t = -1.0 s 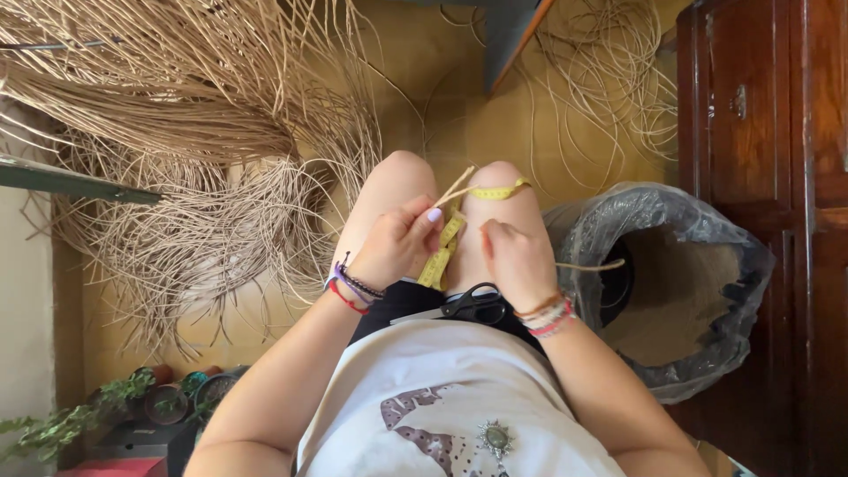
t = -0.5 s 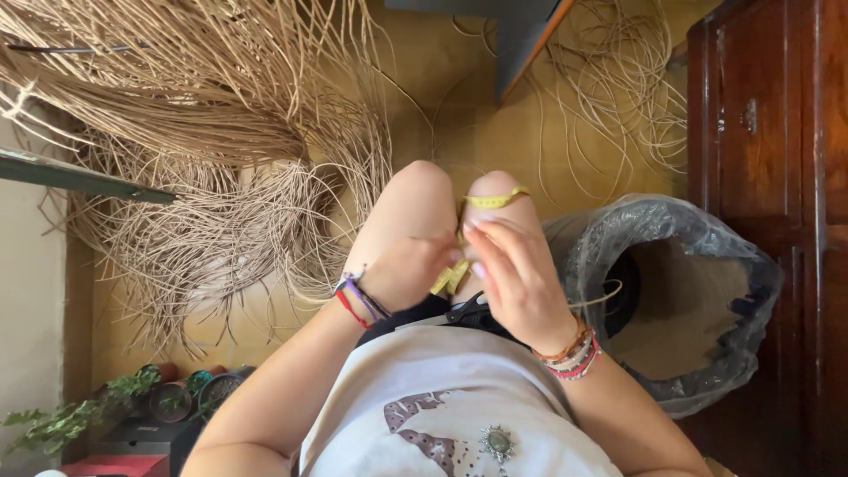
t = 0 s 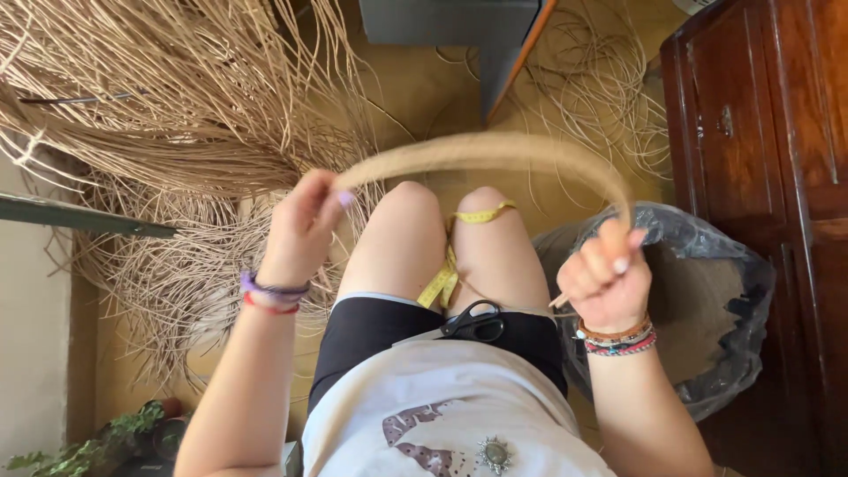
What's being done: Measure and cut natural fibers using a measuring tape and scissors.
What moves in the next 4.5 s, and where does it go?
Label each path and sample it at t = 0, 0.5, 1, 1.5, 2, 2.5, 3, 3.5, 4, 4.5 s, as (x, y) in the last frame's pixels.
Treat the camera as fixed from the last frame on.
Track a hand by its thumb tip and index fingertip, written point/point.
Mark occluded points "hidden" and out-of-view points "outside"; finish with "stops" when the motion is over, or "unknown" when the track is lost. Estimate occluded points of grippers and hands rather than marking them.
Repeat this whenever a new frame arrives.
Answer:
bunch of tan fiber strands: (497, 148) (491, 286) (522, 231) (495, 227) (532, 195) (539, 177) (519, 254) (496, 282) (490, 260) (482, 245)
left hand: (351, 200)/(349, 197) (384, 260)/(391, 242) (431, 321)/(426, 307) (457, 316)/(460, 309) (454, 281)/(451, 266) (401, 224)/(397, 211) (374, 202)/(369, 191) (400, 238)/(398, 226) (444, 245)/(455, 244) (472, 310)/(465, 297)
right hand: (630, 231)/(613, 267) (563, 284)/(549, 335) (485, 291)/(504, 305) (470, 280)/(459, 273) (533, 252)/(527, 272) (643, 264)/(604, 281) (605, 296)/(570, 306) (605, 300)/(553, 329) (516, 293)/(519, 287) (490, 290)/(516, 307)

